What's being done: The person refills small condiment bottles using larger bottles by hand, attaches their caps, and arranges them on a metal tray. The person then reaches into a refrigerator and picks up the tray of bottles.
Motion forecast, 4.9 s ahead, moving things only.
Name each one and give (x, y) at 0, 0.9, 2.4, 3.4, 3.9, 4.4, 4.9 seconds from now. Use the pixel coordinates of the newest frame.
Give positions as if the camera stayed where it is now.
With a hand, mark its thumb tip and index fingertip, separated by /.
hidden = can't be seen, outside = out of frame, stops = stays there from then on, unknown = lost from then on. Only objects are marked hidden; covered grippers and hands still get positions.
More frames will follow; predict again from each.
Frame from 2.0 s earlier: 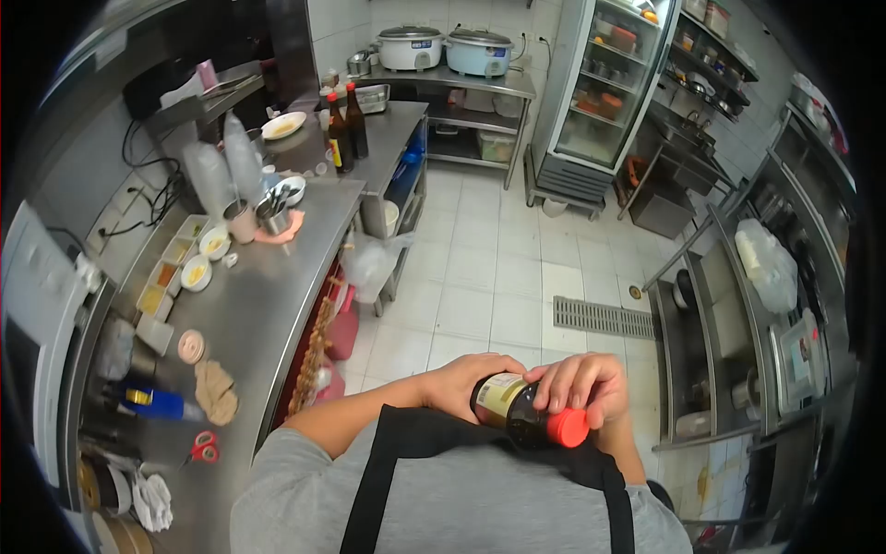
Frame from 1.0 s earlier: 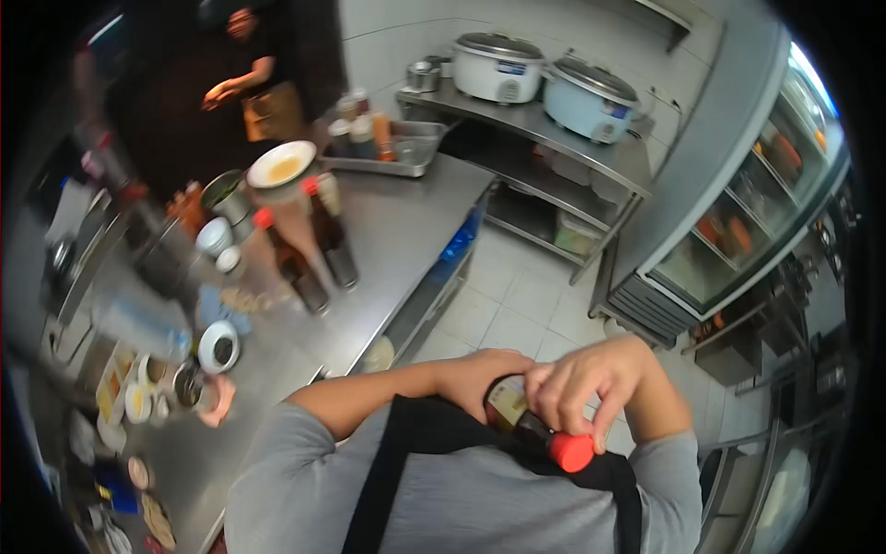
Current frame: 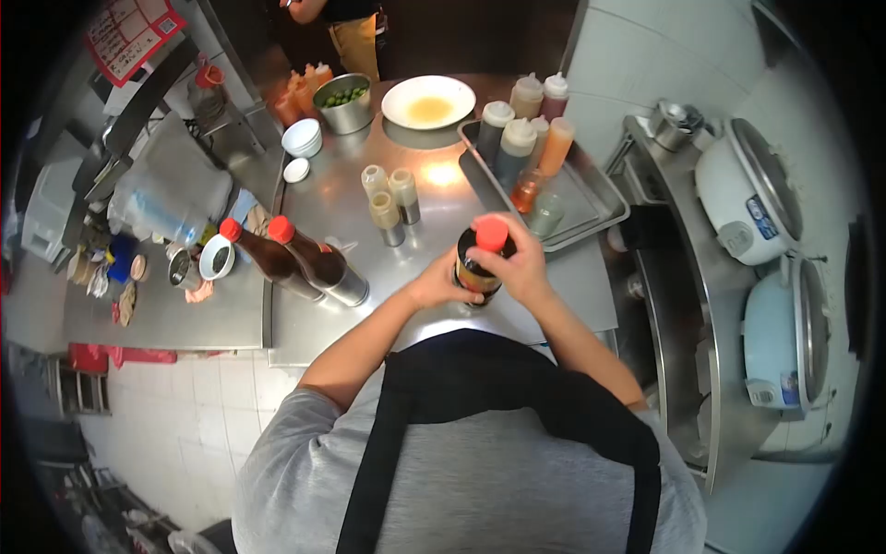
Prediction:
large plastic soy sauce bottle with red flip cap: (480, 263) (519, 272) (534, 278) (474, 295) (493, 289) (486, 266) (501, 281)
left hand: (478, 300)/(481, 243) (496, 260)/(477, 224) (498, 244)/(487, 235) (496, 242)/(470, 239) (511, 247)/(484, 238) (509, 255)/(480, 234) (489, 232)/(480, 232)
right hand: (470, 254)/(481, 224) (517, 249)/(518, 229) (528, 239)/(529, 230) (498, 241)/(491, 225) (461, 187)/(460, 191) (469, 237)/(461, 236) (514, 245)/(484, 228)

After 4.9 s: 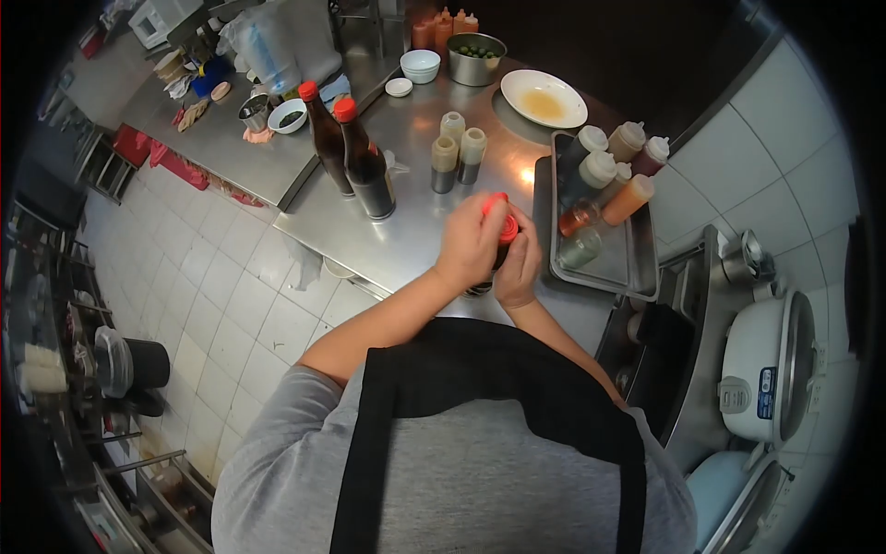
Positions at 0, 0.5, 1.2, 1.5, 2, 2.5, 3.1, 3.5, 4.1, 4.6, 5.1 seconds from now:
large plastic soy sauce bottle with red flip cap: (493, 256) (475, 256) (460, 276) (457, 266) (454, 246) (468, 230) (475, 248) (467, 253) (490, 255) (491, 261) (511, 274)
small clear condiment bottle: (443, 163) (443, 163) (443, 163) (443, 163) (443, 163) (443, 163) (443, 163) (443, 163) (444, 158) (443, 223) (455, 237)
left hand: (507, 205)/(501, 205) (507, 264)/(518, 218) (501, 315)/(518, 291) (501, 320)/(522, 288) (495, 279)/(510, 251) (507, 249)/(513, 225) (511, 253)/(519, 223) (508, 254)/(517, 223) (450, 172)/(424, 145) (444, 240)/(433, 209) (444, 256)/(442, 220)
right hand: (523, 232)/(508, 205) (514, 247)/(509, 225) (512, 307)/(506, 286) (516, 314)/(502, 300) (514, 276)/(533, 271) (523, 224)/(544, 237) (526, 227)/(548, 241) (546, 201)/(561, 215) (499, 278)/(504, 236) (467, 280)/(502, 237) (507, 302)/(526, 242)

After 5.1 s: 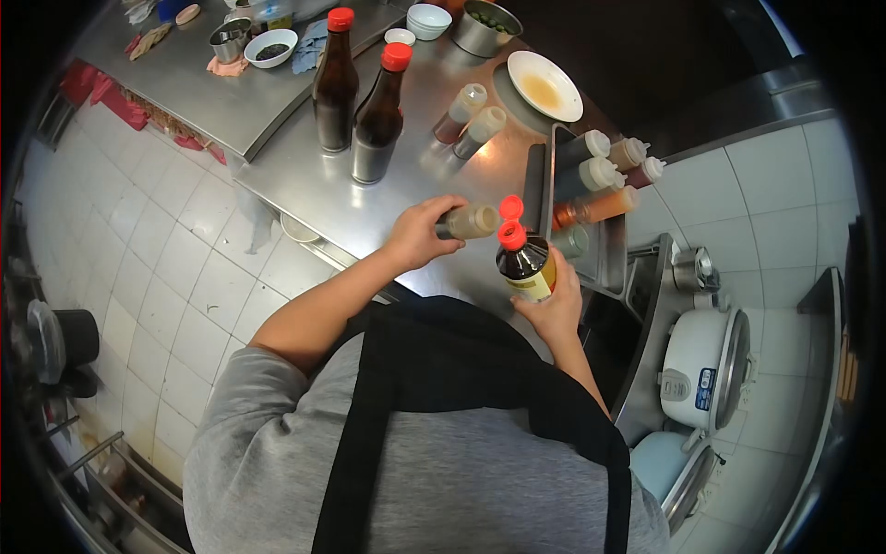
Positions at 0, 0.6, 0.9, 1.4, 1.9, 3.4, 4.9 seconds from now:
large plastic soy sauce bottle with red flip cap: (529, 273) (542, 269) (546, 269) (544, 270) (541, 271) (537, 150) (543, 141)
brown glass bottle with red cap: (335, 86) (335, 86) (335, 86) (335, 86) (335, 86) (335, 86) (508, 233)
small clear condiment bottle: (467, 222) (468, 224) (468, 224) (466, 225) (465, 230) (449, 201) (449, 201)
left hand: (459, 243)/(463, 205) (462, 242)/(467, 209) (462, 241)/(465, 210) (459, 242)/(461, 210) (457, 247)/(459, 213) (337, 116)/(297, 72) (540, 145)/(542, 114)
right hand: (520, 299)/(552, 245) (538, 296)/(562, 239) (542, 296)/(563, 236) unknown

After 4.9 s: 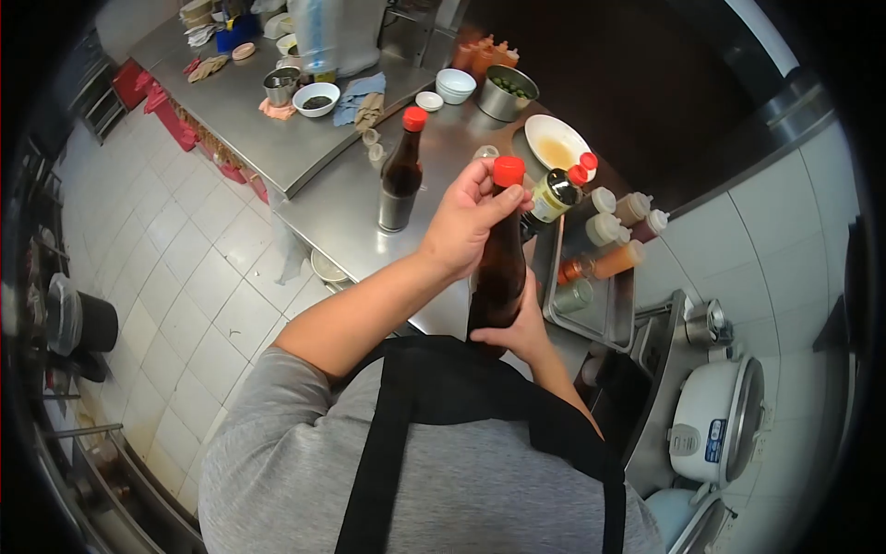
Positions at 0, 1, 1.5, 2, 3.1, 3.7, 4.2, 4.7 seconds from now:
brown glass bottle with red cap: (500, 270) (523, 298) (548, 303) (556, 296) (575, 259) (570, 226) (567, 215) (542, 304)
left hand: (515, 187)/(521, 164) (529, 180)/(551, 203) (498, 232)/(508, 221) (495, 232)/(504, 220) (477, 228)/(490, 215) (465, 227)/(474, 212) (461, 226)/(468, 211) (483, 220)/(487, 209)
right hand: (473, 333)/(510, 256) (527, 354)/(515, 298) (557, 341)/(540, 289) (565, 331)/(547, 282) (592, 292)/(567, 245) (585, 249)/(558, 210) (585, 231)/(559, 186) (530, 345)/(548, 284)

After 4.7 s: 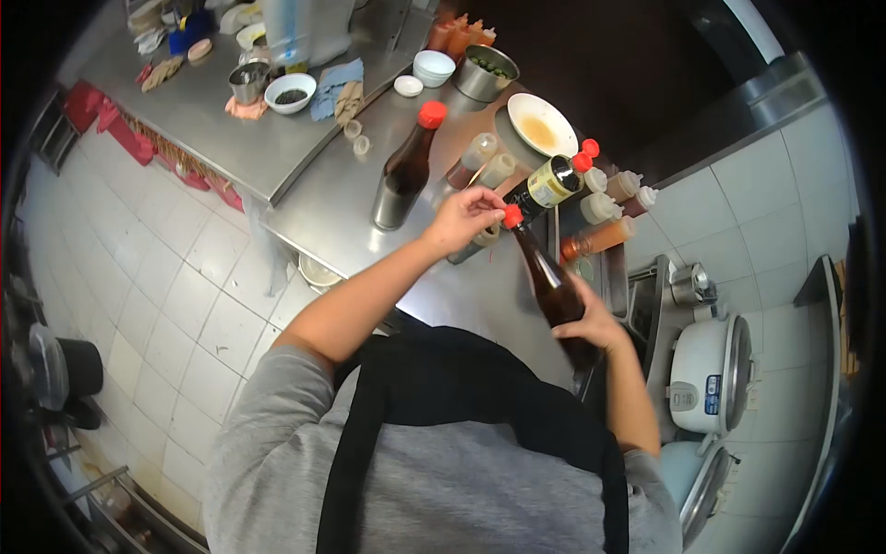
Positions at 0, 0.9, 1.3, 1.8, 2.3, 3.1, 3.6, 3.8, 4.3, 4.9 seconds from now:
brown glass bottle with red cap: (554, 289) (695, 133) (548, 86) (526, 108) (524, 111) (537, 117) stops
brown glass bottle with red cap: (407, 169) (407, 169) (407, 169) (410, 170) (402, 183) (417, 242) (441, 262) (442, 267) (425, 273) (542, 277)
left hand: (502, 217)/(503, 205) (562, 178)/(459, 82) (417, 162)/(355, 113) (436, 120)/(432, 104) (449, 142)/(430, 119) (450, 198)/(445, 180) (483, 257)/(477, 228) (480, 258)/(473, 234) (453, 202)/(463, 224) (379, 228)/(360, 213)
right hand: (556, 335)/(563, 273) (668, 154)/(702, 122) (554, 113)/(560, 84) (537, 132)/(537, 104) (538, 135)/(538, 99) (652, 114)/(661, 87) (438, 296)/(437, 222) (427, 295)/(429, 245) (426, 313)/(445, 235) (539, 312)/(554, 252)

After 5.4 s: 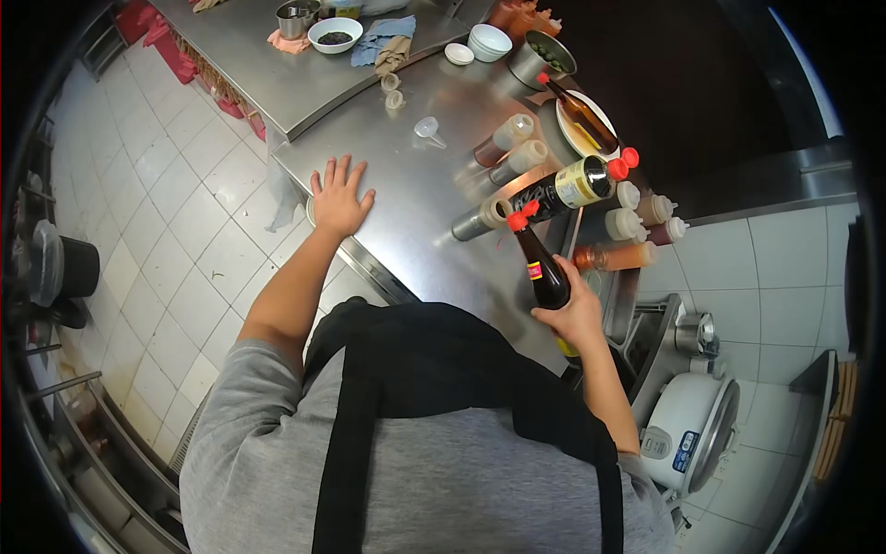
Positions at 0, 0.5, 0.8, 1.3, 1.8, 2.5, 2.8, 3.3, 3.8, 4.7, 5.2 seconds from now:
brown glass bottle with red cap: (548, 281) (561, 272) (568, 267) (582, 250) (591, 237) (598, 229) (598, 229) (595, 237) (590, 245) (564, 273) (530, 287)
right hand: (540, 314)/(559, 259) (558, 307)/(570, 248) (568, 297)/(572, 240) (597, 288)/(586, 225) (606, 272)/(587, 208) (612, 264)/(593, 196) (615, 260)/(593, 198) (615, 269)/(592, 203) (607, 281)/(587, 212) (564, 311)/(575, 245) (512, 311)/(543, 263)

